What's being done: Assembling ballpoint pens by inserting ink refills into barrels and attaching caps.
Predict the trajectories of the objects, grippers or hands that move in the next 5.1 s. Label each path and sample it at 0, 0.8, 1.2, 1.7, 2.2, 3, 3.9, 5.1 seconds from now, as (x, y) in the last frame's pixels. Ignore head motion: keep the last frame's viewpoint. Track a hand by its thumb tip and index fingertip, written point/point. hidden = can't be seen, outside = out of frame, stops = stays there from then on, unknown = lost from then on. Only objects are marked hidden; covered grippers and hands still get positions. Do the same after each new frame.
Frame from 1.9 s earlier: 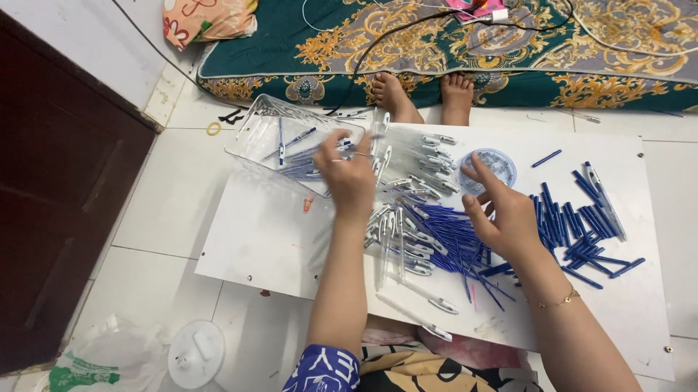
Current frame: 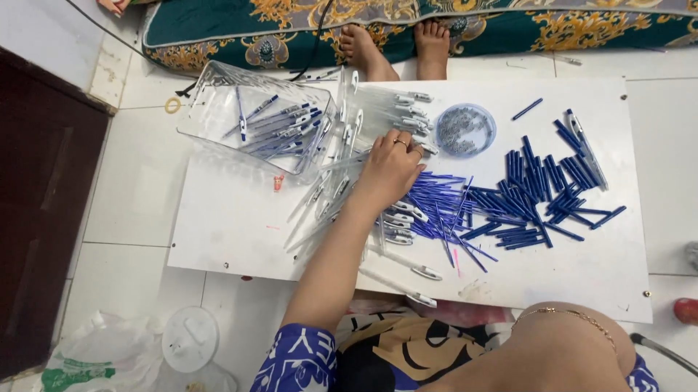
left hand: (419, 166)/(416, 155) (397, 165)/(416, 157) (407, 161)/(419, 160) (419, 148)/(430, 134) (427, 142)/(443, 132) (390, 170)/(385, 154) (422, 111)/(413, 83) (419, 175)/(423, 170)

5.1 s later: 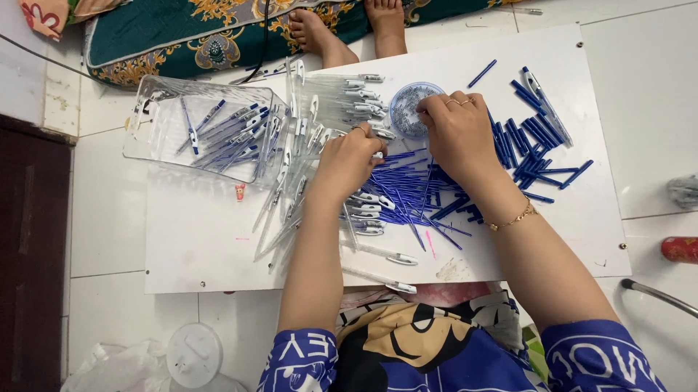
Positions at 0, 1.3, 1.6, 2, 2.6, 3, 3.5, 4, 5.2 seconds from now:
thin blue ink refill: (395, 157) (388, 127) (398, 128) (391, 129) (390, 133) (380, 129) (378, 111) (401, 121) (396, 122)
left hand: (378, 162)/(382, 156) (359, 133)/(367, 129) (353, 114)/(351, 114) (365, 125)/(360, 132) (360, 127)/(355, 133) (387, 118)/(389, 111) (386, 118)/(385, 114) (392, 128)/(395, 126) (387, 128)/(393, 125)
right hand: (424, 112)/(422, 111) (409, 130)/(407, 127) (418, 120)/(416, 120) (407, 129)/(406, 124) (406, 125)/(410, 123) (392, 126)/(392, 126) (406, 117)/(404, 115) (436, 95)/(426, 102) (433, 101)/(422, 106)

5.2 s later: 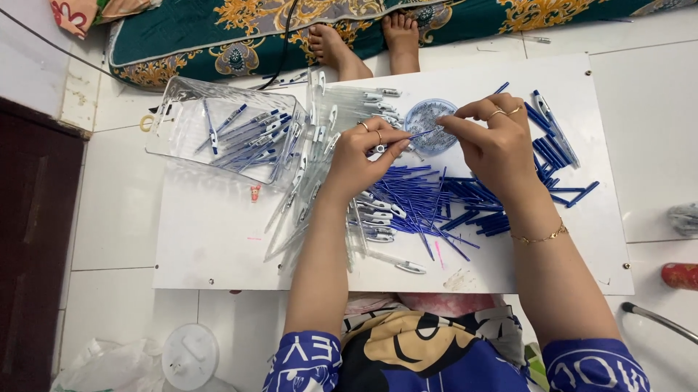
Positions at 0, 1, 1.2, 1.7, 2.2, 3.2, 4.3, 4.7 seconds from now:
clear pen barrel with white clip: (376, 150) (375, 152) (378, 154) (353, 135) (304, 131) (293, 135) (343, 141) (360, 147)
thin blue ink refill: (417, 135) (414, 138) (416, 140) (352, 122) (291, 103) (288, 108) (367, 111) (387, 117)
left hand: (408, 140)/(414, 138) (407, 141)/(414, 138) (411, 143)/(417, 141) (385, 122)/(386, 118) (286, 105)/(295, 97) (282, 105)/(292, 109) (360, 106)/(361, 109) (376, 110)/(378, 112)
right hand: (452, 117)/(442, 121) (450, 119)/(439, 122) (440, 126)/(430, 130) (424, 208)/(416, 182) (389, 303)/(379, 277) (434, 275)/(425, 267) (486, 125)/(502, 127) (482, 140)/(494, 126)

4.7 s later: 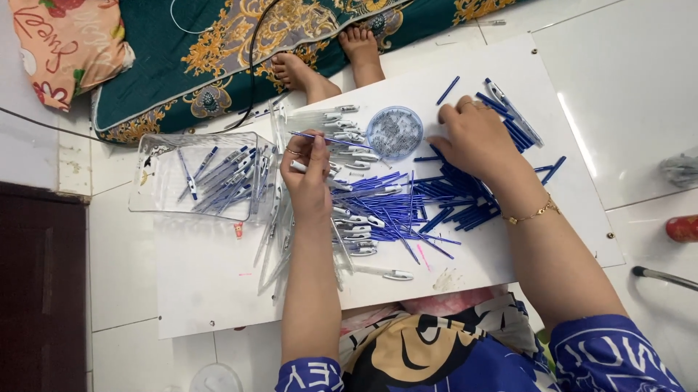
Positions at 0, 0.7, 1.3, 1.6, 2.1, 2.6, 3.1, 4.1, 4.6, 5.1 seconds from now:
clear pen barrel with white clip: (311, 173) (306, 174) (309, 173) (311, 174) (313, 174) (322, 172) (325, 169) (325, 168) (353, 171) (358, 179)
thin blue ink refill: (330, 139) (339, 141) (344, 141) (345, 140) (351, 143) (360, 150) (356, 153) (355, 153) (365, 169) hidden
dark blue pen cap tube: hidden (418, 133) (404, 138) (404, 136) (405, 138) (403, 137) (398, 140) (397, 141) (383, 163) (374, 177)
left hand: (318, 135)/(321, 137) (333, 141)/(330, 138) (336, 141)/(332, 139) (340, 142)/(337, 141) (340, 144)/(341, 144) (356, 151)/(351, 146) (338, 149)/(336, 148) (336, 150)/(332, 149) (371, 159)/(363, 156) (375, 173)/(372, 144)
right hand: (436, 140)/(445, 124) (415, 139)/(416, 130) (399, 143)/(403, 135) (399, 141)/(401, 134) (395, 141)/(398, 134) (389, 140)/(391, 131) (392, 141)/(390, 135) (391, 140)/(389, 136) (373, 167)/(369, 161) (356, 219)/(365, 177)

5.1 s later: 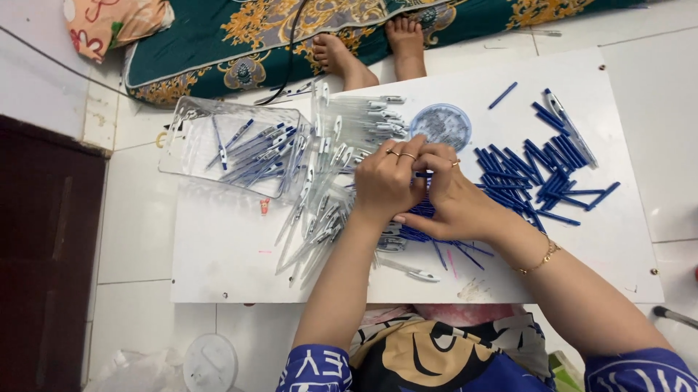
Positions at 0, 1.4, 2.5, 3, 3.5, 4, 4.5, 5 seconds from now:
clear pen barrel with white clip: (404, 174) (257, 174) hidden hidden hidden hidden hidden hidden
clear pen barrel with white clip: (404, 268) (394, 256) hidden (459, 185) (498, 157) (497, 156) (495, 154) (549, 128)
thin blue ink refill: hidden hidden hidden (424, 177) (438, 137) (439, 140) (438, 147) (442, 151)
left hand: (420, 170)/(423, 139) (285, 141)/(295, 134) (394, 173)/(395, 169) (391, 172)/(393, 170) (398, 148)/(401, 150) (405, 151)/(408, 150) (410, 153)/(413, 154) (414, 156)/(420, 152)
right hand: (396, 215)/(414, 173) (403, 259)/(412, 259) (477, 165)/(469, 155) (461, 185)/(450, 184) (469, 123)/(467, 126) (468, 124)/(467, 128) (456, 133)/(456, 136) (580, 92)/(510, 92)

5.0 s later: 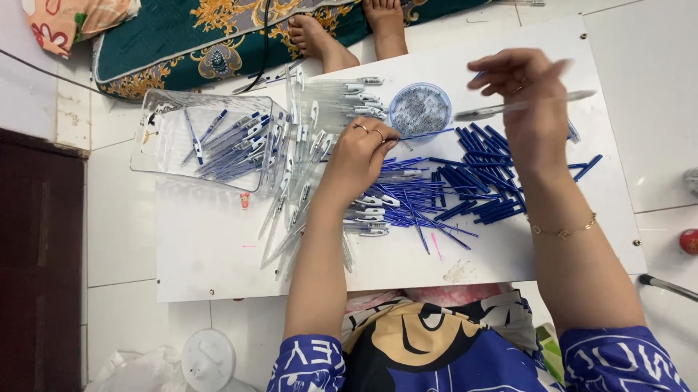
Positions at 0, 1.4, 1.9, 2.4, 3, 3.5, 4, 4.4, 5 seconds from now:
clear pen barrel with white clip: (523, 106) (384, 141) (361, 157) (346, 139) hidden hidden hidden hidden hidden
thin blue ink refill: (420, 135) (327, 84) (341, 78) (373, 84) (414, 105) (417, 110) stops
left hand: (392, 142)/(398, 137) (355, 112)/(361, 108) (356, 114)/(364, 118) (355, 112)/(351, 110) (387, 125)/(383, 126) stops
right hand: (552, 66)/(484, 70) (397, 171)/(375, 150) (413, 183)/(402, 120) (476, 135)/(487, 130) (490, 72)/(489, 75) (484, 76)/(481, 79) (484, 76)/(481, 80) (488, 73)/(486, 78) (489, 72)/(487, 77)

